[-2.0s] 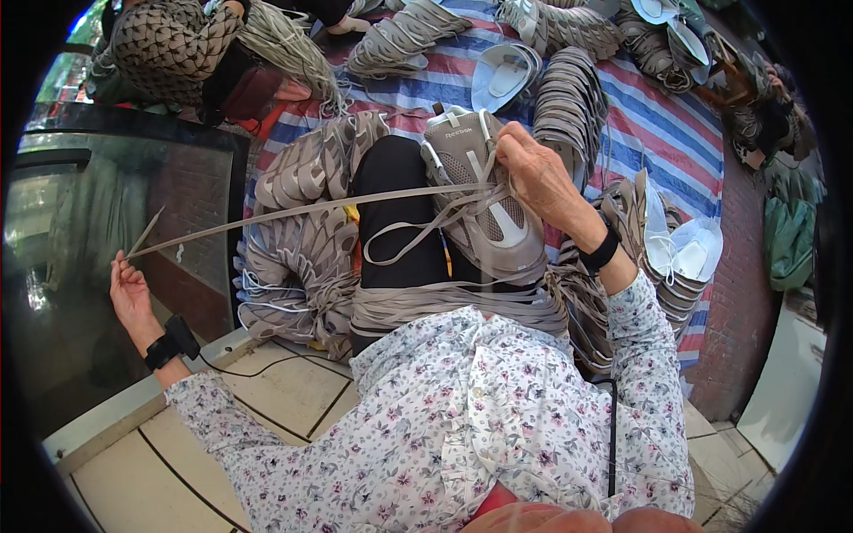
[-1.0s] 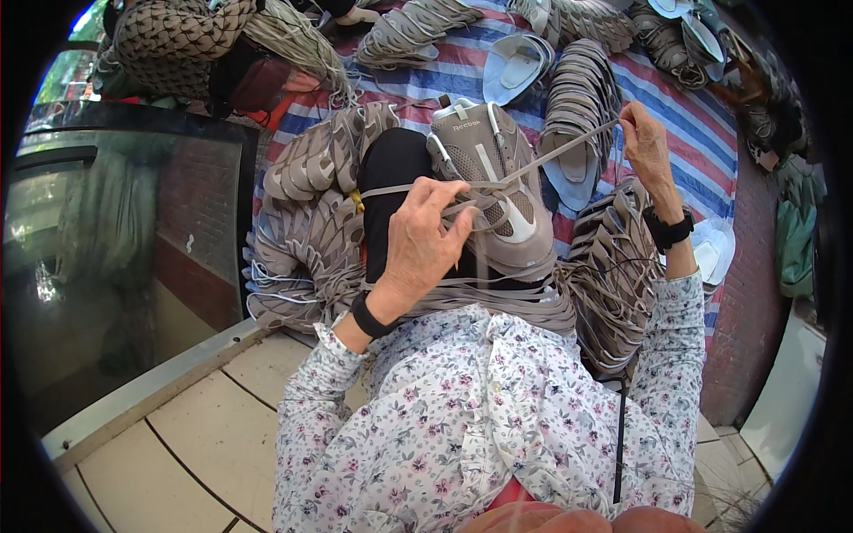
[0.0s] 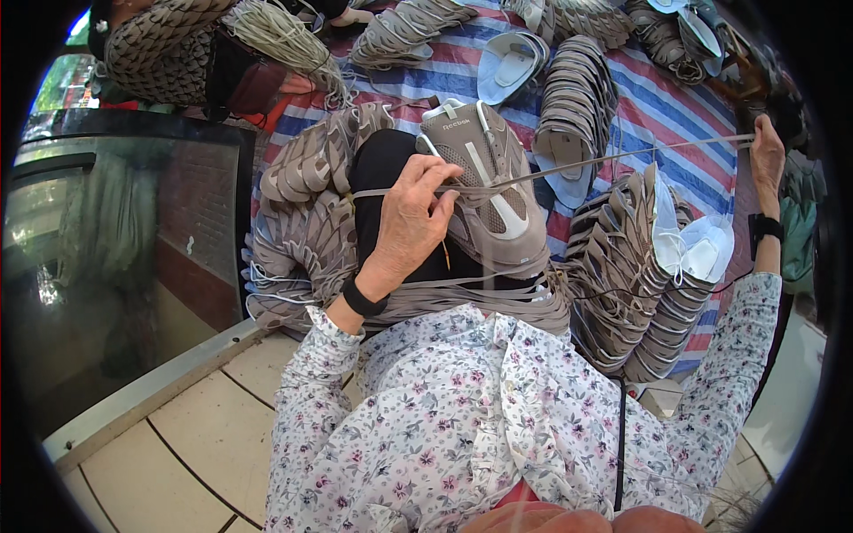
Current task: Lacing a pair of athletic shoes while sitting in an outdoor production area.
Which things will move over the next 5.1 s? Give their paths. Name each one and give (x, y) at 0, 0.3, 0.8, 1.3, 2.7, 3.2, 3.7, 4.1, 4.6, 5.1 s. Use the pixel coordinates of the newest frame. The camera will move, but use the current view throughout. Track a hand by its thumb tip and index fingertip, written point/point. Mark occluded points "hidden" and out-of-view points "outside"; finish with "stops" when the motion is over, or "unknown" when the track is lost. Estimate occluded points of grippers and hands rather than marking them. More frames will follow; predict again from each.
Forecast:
grey mesh sneaker upper: (484, 189) (486, 188) (481, 189) (484, 187) (478, 188) (446, 246) (470, 167) (478, 179) stops
flat grey shoelace: (490, 188) (491, 178) (478, 185) (478, 184) (475, 177) (443, 238) (468, 159) (478, 174) (481, 177) (483, 178)
left hand: (452, 195)/(455, 174) (456, 194)/(452, 187) (455, 180)/(446, 177) (434, 199)/(425, 206) (124, 293)/(125, 280) (107, 305)/(104, 292) (418, 151)/(424, 157) (449, 183)/(452, 197) (445, 182)/(446, 196) (450, 187)/(441, 197)
right hand: (757, 120)/(756, 116) (609, 119)/(601, 106) (510, 170)/(509, 165) (523, 127)/(519, 123) (713, 69)/(685, 39) unknown

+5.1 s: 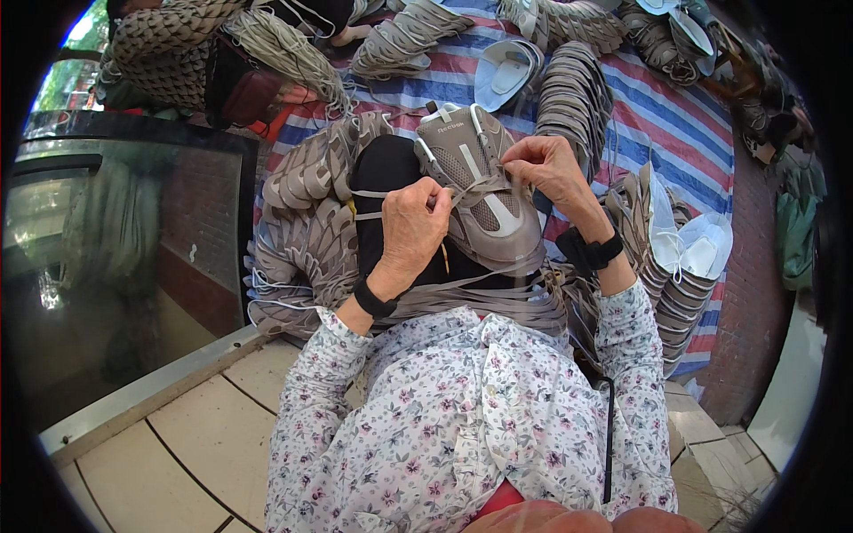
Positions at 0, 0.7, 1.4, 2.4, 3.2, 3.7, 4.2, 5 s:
flat grey shoelace: (481, 184) (457, 192) (448, 194) (450, 195) (503, 192) (486, 194) (483, 198) (476, 187)
left hand: (448, 193)/(439, 203) (448, 193)/(442, 208) (441, 199)/(436, 201) (451, 213)/(448, 199) (480, 163)/(482, 160) (473, 168)/(466, 172) (471, 176)/(467, 175) (341, 153)/(345, 149)
right hand: (510, 165)/(503, 162) (466, 183)/(455, 175) (457, 189)/(447, 183) (462, 213)/(462, 204) (597, 132)/(593, 141) (497, 176)/(496, 178) (499, 181)/(500, 183) (580, 87)/(577, 83)

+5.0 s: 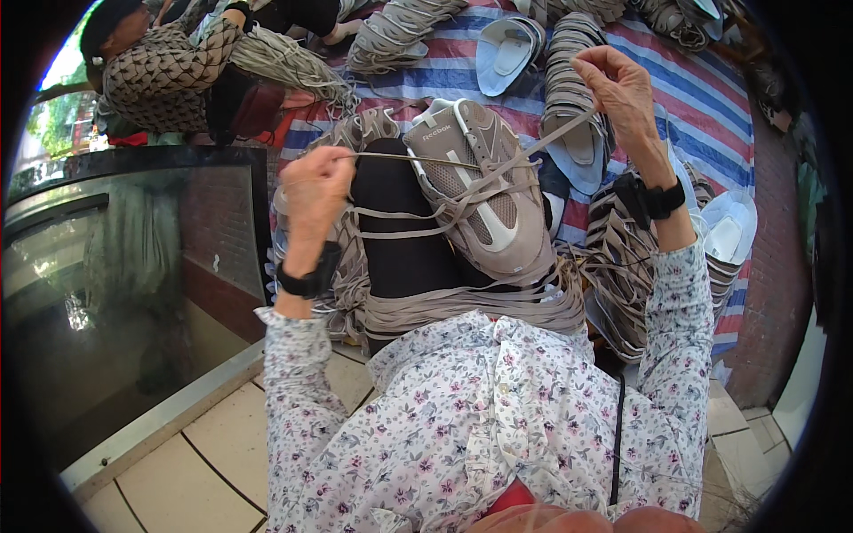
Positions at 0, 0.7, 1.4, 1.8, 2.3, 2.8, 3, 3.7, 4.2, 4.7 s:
grey mesh sneaker upper: (480, 191) (486, 193) (490, 189) (500, 185) (504, 183) (498, 185) (496, 185) (496, 192) stops
left hand: (342, 160)/(346, 156) (259, 223)/(260, 221) (222, 250)/(224, 247) (167, 306)/(168, 305) (357, 202)/(363, 192) (454, 200)/(469, 229) (448, 176)/(463, 203) (453, 199)/(458, 199) (457, 224)/(457, 220) (455, 201)/(456, 186)
right hand: (578, 65)/(574, 61) (505, 186)/(505, 183) (517, 185)/(538, 184) (516, 172)/(530, 169) (515, 161)/(518, 155) (506, 161)/(512, 159) (501, 159)/(508, 160) (548, 101)/(549, 106) (613, 36)/(614, 35) unknown

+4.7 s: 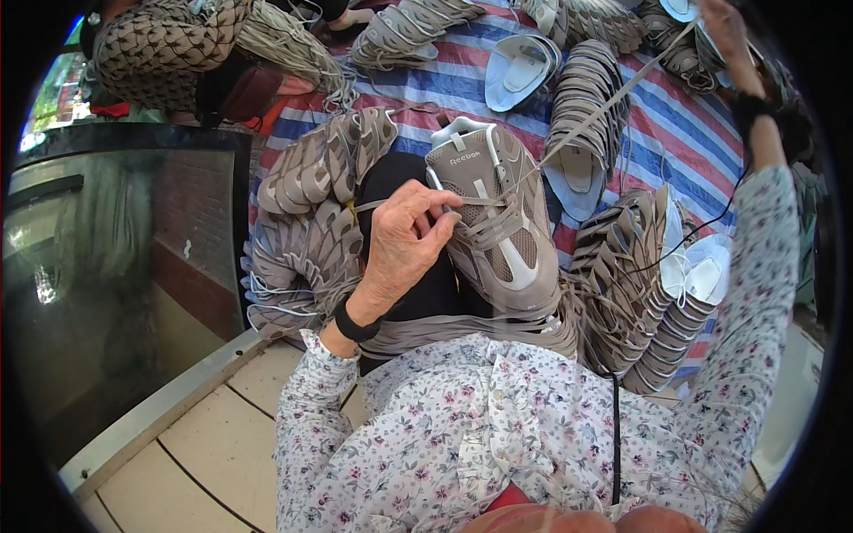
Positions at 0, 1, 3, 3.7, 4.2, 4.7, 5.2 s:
grey mesh sneaker upper: (493, 217) (493, 217) (476, 239) (483, 207) stops
flat grey shoelace: (496, 204) (485, 209) (472, 226) (477, 189) (483, 197) (476, 202) (468, 218)
left hand: (457, 221)/(461, 207) (454, 209)/(441, 201) (138, 305)/(134, 293) (395, 180)/(399, 174) (440, 206)/(443, 209) (449, 208)/(451, 217) (458, 215)/(458, 223)
right hand: outside (513, 198)/(516, 187) (788, 191)/(792, 172) (521, 169)/(513, 177) (515, 179)/(514, 190) (504, 174)/(508, 172) (477, 206)/(477, 200)

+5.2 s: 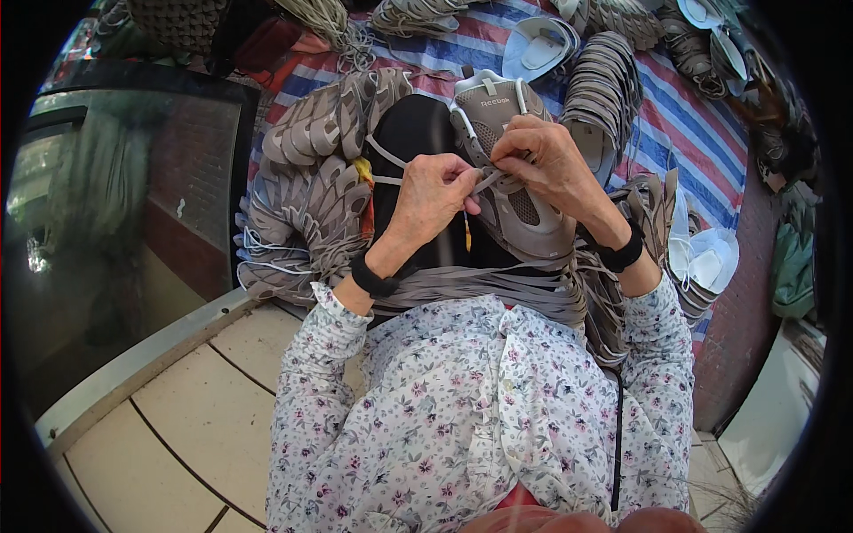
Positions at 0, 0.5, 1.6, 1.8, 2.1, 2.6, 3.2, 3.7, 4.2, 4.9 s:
grey mesh sneaker upper: (512, 169) (512, 171) (511, 173) (514, 172) (524, 177) (516, 178) (511, 178) (507, 179) (513, 181) (535, 178)
flat grey shoelace: (490, 176) (489, 172) (479, 177) (480, 179) (520, 163) (526, 167) (521, 171) (500, 157) (492, 156) (520, 161)
left hand: (479, 173)/(477, 183) (472, 163)/(470, 174) (464, 162)/(462, 173) (466, 161)/(465, 168) (487, 133)/(489, 128) (513, 135)/(517, 125) (512, 142)/(511, 138) (242, 128)/(243, 126) (232, 177)/(234, 178) (154, 247)/(152, 247)
right hand: (501, 163)/(502, 156) (494, 153)/(490, 143) (490, 156)/(483, 152) (494, 159)/(494, 156) (594, 89)/(595, 85) (563, 141)/(562, 142) (543, 141)/(545, 141) (598, 81)/(601, 74) (531, 173)/(532, 167) (565, 158)/(563, 151)

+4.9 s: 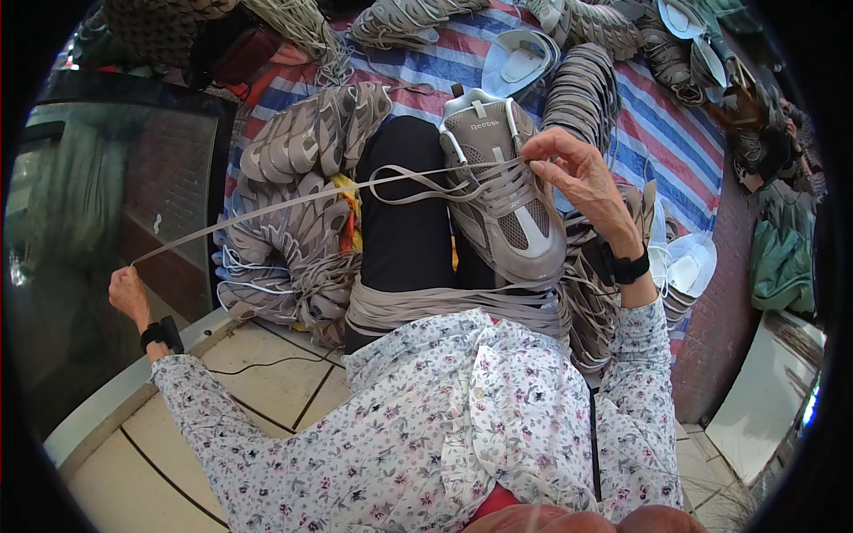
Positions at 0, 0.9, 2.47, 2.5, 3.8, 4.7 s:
grey mesh sneaker upper: (501, 191) (492, 190) (487, 194) (489, 193) (487, 195) (471, 176)
flat grey shoelace: (488, 173) (483, 170) (478, 173) (477, 172) (482, 169) (469, 152)
left hand: (132, 263)/(130, 263) (439, 192)/(439, 200) (411, 192)/(407, 197) (409, 192)/(406, 199) (82, 264)/(82, 250) (279, 131)/(292, 125)
right hand: (531, 170)/(529, 162) (556, 112)/(551, 113) (524, 120)/(520, 120) (524, 121)/(522, 122) (716, 149)/(710, 135) (695, 168)/(692, 163)

